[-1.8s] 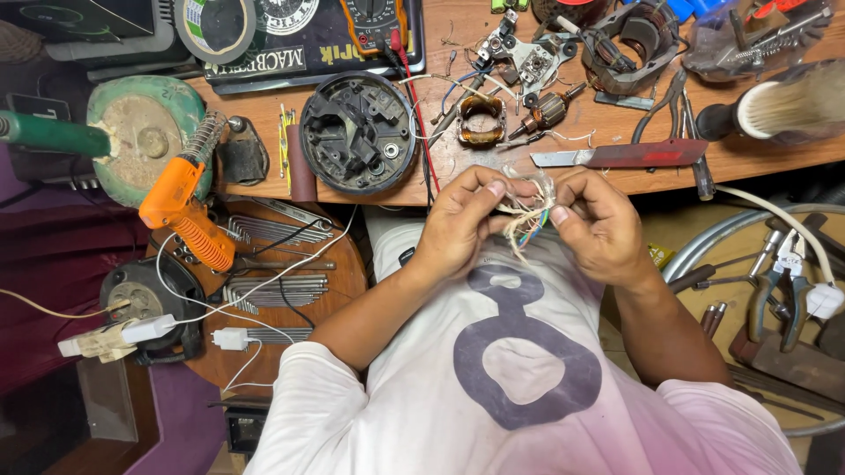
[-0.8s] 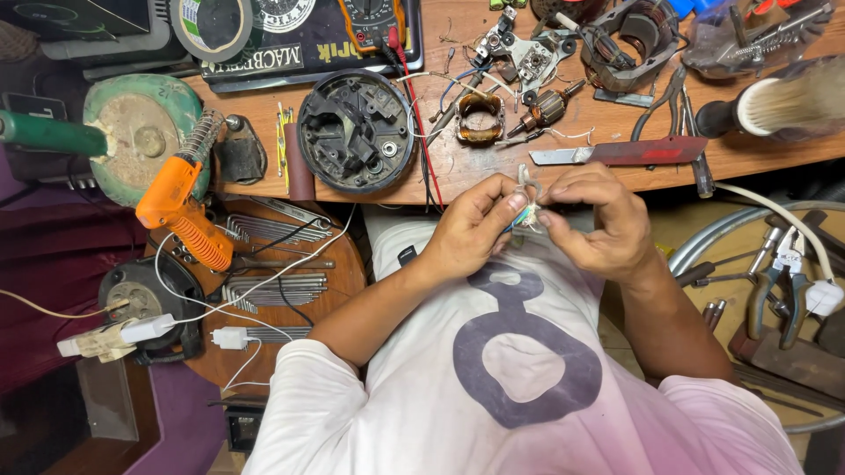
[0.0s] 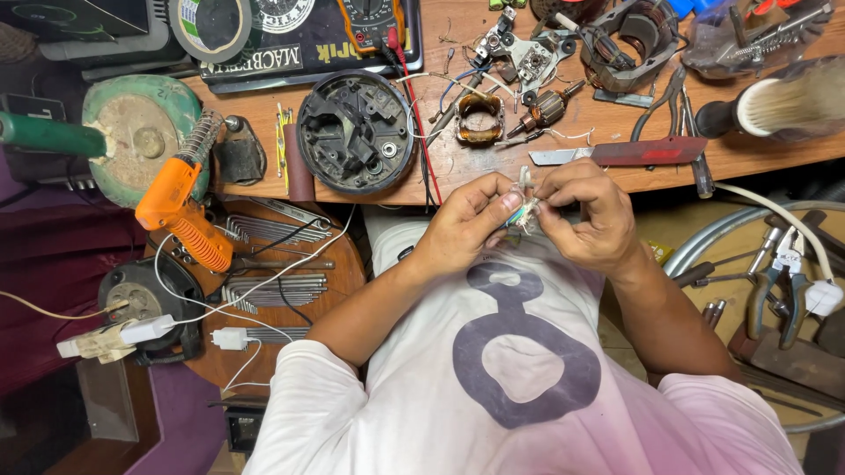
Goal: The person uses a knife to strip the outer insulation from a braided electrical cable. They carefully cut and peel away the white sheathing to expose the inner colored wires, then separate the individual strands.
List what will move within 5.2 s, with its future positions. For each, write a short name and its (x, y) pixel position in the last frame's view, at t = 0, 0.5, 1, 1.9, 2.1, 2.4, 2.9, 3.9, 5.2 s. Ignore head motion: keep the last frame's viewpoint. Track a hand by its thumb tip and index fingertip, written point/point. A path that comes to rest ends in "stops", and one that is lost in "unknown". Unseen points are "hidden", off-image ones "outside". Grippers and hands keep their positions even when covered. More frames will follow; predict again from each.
white braided electrical cable: (527, 208) (540, 221) (535, 211) (534, 206) (535, 199) (522, 201) (508, 196) (519, 200) (521, 203)
red-handled utility knife: (623, 153) (623, 153) (623, 153) (623, 153) (623, 153) (623, 153) (617, 156) (606, 197) (609, 200)
left hand: (515, 198)/(521, 206) (514, 186)/(516, 180) (526, 226)/(532, 223) (526, 215)/(536, 204) (529, 219)/(540, 211) (529, 212)/(533, 213) (512, 205)/(528, 201) (509, 189)/(528, 202) (509, 200)/(529, 213)
right hand: (536, 199)/(550, 199) (556, 210)/(566, 201) (542, 199)/(548, 200) (566, 191)/(582, 179) (540, 215)/(562, 172) (565, 177)/(564, 156) (593, 171)/(589, 148) (584, 193)/(567, 178) (574, 190)/(555, 183)

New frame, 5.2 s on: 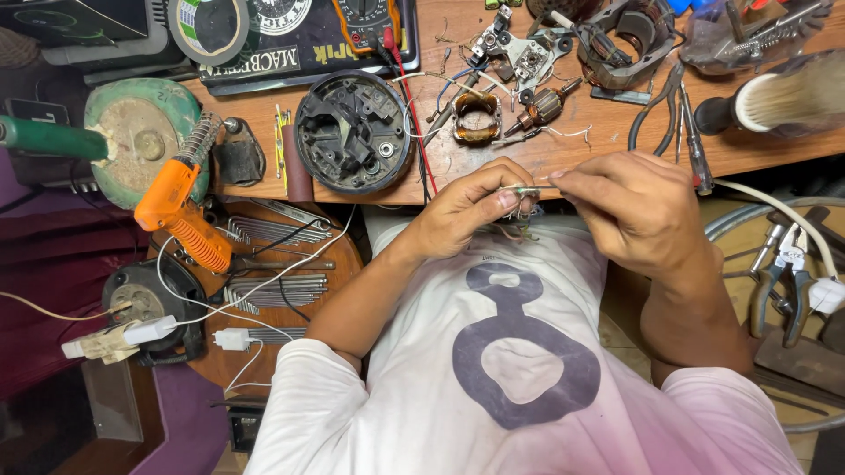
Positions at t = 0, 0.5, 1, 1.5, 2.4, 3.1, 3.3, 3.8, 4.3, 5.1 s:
white braided electrical cable: (522, 199) (513, 196) (535, 181) (545, 185) (550, 194) (554, 197) (548, 204) (537, 216) (542, 198) (525, 191)
red-handled utility knife: (610, 195) (609, 185) (569, 220) (567, 229) (571, 250) (574, 244) (577, 244) (577, 238) (575, 237) (553, 224)
left hand: (510, 196)/(530, 210) (498, 198)/(522, 202) (516, 207)/(518, 200) (532, 211)/(530, 205) (543, 215)/(545, 204) (548, 213)/(554, 197) (546, 228)/(546, 212) (533, 223)/(543, 196) (540, 225)/(547, 178) (528, 214)/(533, 173)
right hand: (575, 186)/(556, 179) (600, 184)/(585, 177) (551, 216)/(546, 196) (550, 222)/(548, 200) (564, 234)/(557, 197) (566, 207)/(564, 194) (569, 217)/(560, 202) (570, 222)/(549, 191) (551, 237)/(559, 186) (534, 214)/(537, 196)

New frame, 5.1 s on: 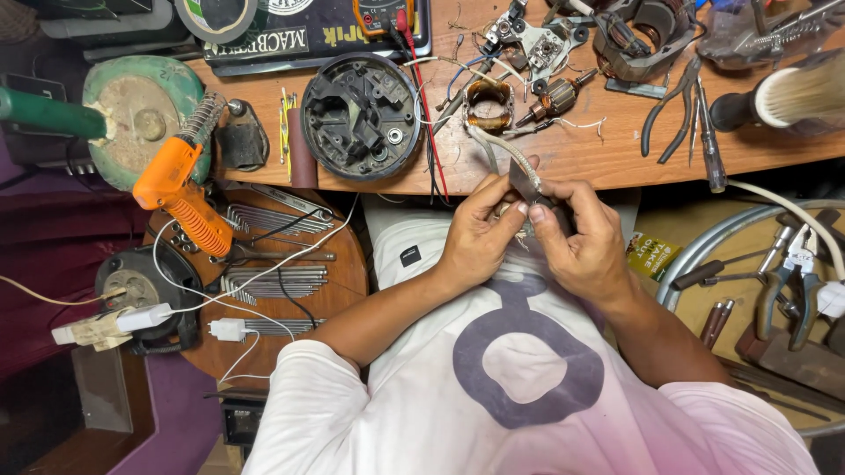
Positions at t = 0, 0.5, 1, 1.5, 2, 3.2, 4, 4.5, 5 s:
left hand: (532, 205)/(538, 163) (520, 207)/(522, 163) (520, 206)/(534, 173) (520, 209)/(528, 170) (522, 206)/(524, 166) (518, 209)/(524, 173) (526, 211)/(532, 177) stops
right hand: (538, 205)/(541, 187) (540, 214)/(533, 181) (527, 211)/(526, 190) (559, 209)/(537, 193) (539, 212)/(531, 188) (550, 216)/(537, 185) (544, 208)/(538, 189) (546, 213)/(535, 191) (555, 199)/(533, 196)

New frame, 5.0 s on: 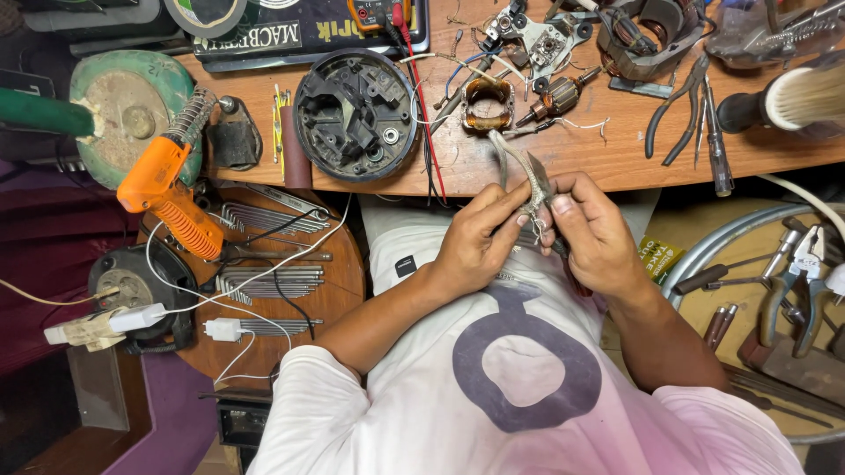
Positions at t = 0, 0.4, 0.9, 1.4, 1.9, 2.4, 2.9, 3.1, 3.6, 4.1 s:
left hand: (521, 215)/(535, 184) (518, 216)/(533, 195) (520, 222)/(534, 199) (516, 216)/(533, 190) (521, 214)/(533, 187) (517, 220)/(532, 197) (518, 218)/(535, 193) (518, 221)/(534, 202) (516, 224)/(535, 197) (520, 212)/(525, 199)
right hand: (558, 200)/(536, 197) (547, 218)/(538, 194) (548, 204)/(541, 189) (544, 217)/(535, 190) (555, 204)/(541, 194) (548, 208)/(540, 193) (554, 215)/(540, 200) (548, 215)/(543, 193) (557, 206)/(545, 196) (548, 219)/(541, 197)

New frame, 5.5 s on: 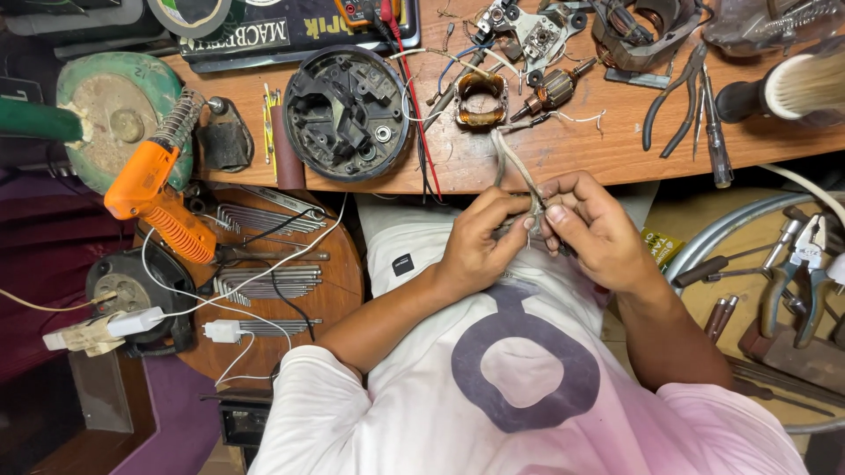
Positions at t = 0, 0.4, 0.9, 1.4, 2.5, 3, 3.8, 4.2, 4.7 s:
white braided electrical cable: (532, 194) (526, 187) (519, 178) (525, 185) (529, 186) (534, 195) (531, 197) (531, 200) (515, 183)

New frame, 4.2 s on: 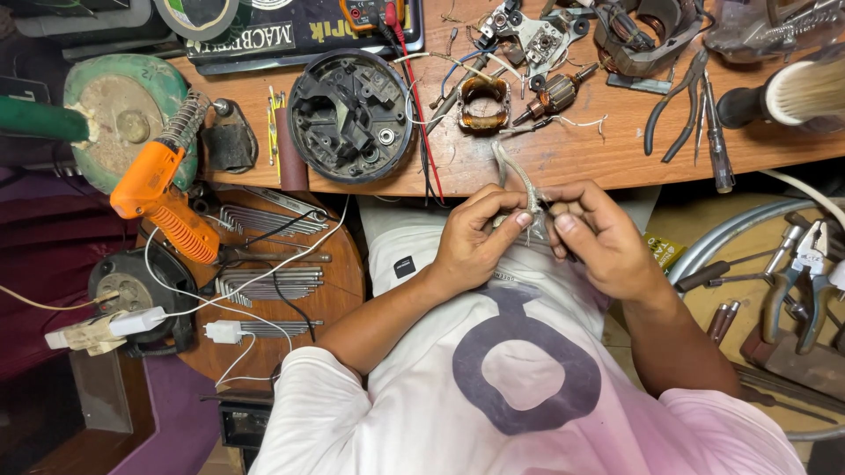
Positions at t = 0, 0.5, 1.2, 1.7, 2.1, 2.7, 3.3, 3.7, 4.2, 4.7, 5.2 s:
white braided electrical cable: (531, 199) (515, 183) (510, 184) (531, 196) (532, 197) (538, 193) (535, 188) (538, 191) (539, 192) (531, 197) (534, 200)
red-handled utility knife: (561, 232) (554, 221) (554, 224) (568, 223) (601, 205) (614, 159) (603, 161) (592, 164) stops
left hand: (526, 214)/(529, 209) (531, 214)/(532, 211) (527, 214)/(528, 218) (532, 210)/(533, 208) (526, 209)/(532, 198) (525, 211)/(536, 187) (525, 203)/(532, 183) (531, 200)/(538, 179) (529, 200)/(536, 181) (516, 202)/(526, 183) (527, 210)/(532, 194)
right hand: (562, 221)/(542, 199) (547, 219)/(538, 195) (538, 220)/(538, 201) (558, 215)/(551, 184) (586, 193)/(589, 163) (556, 156)/(565, 151) (563, 165)/(561, 166) (562, 177)/(551, 174) (554, 189)/(547, 193) (550, 186)/(544, 192) (540, 197)/(544, 209)

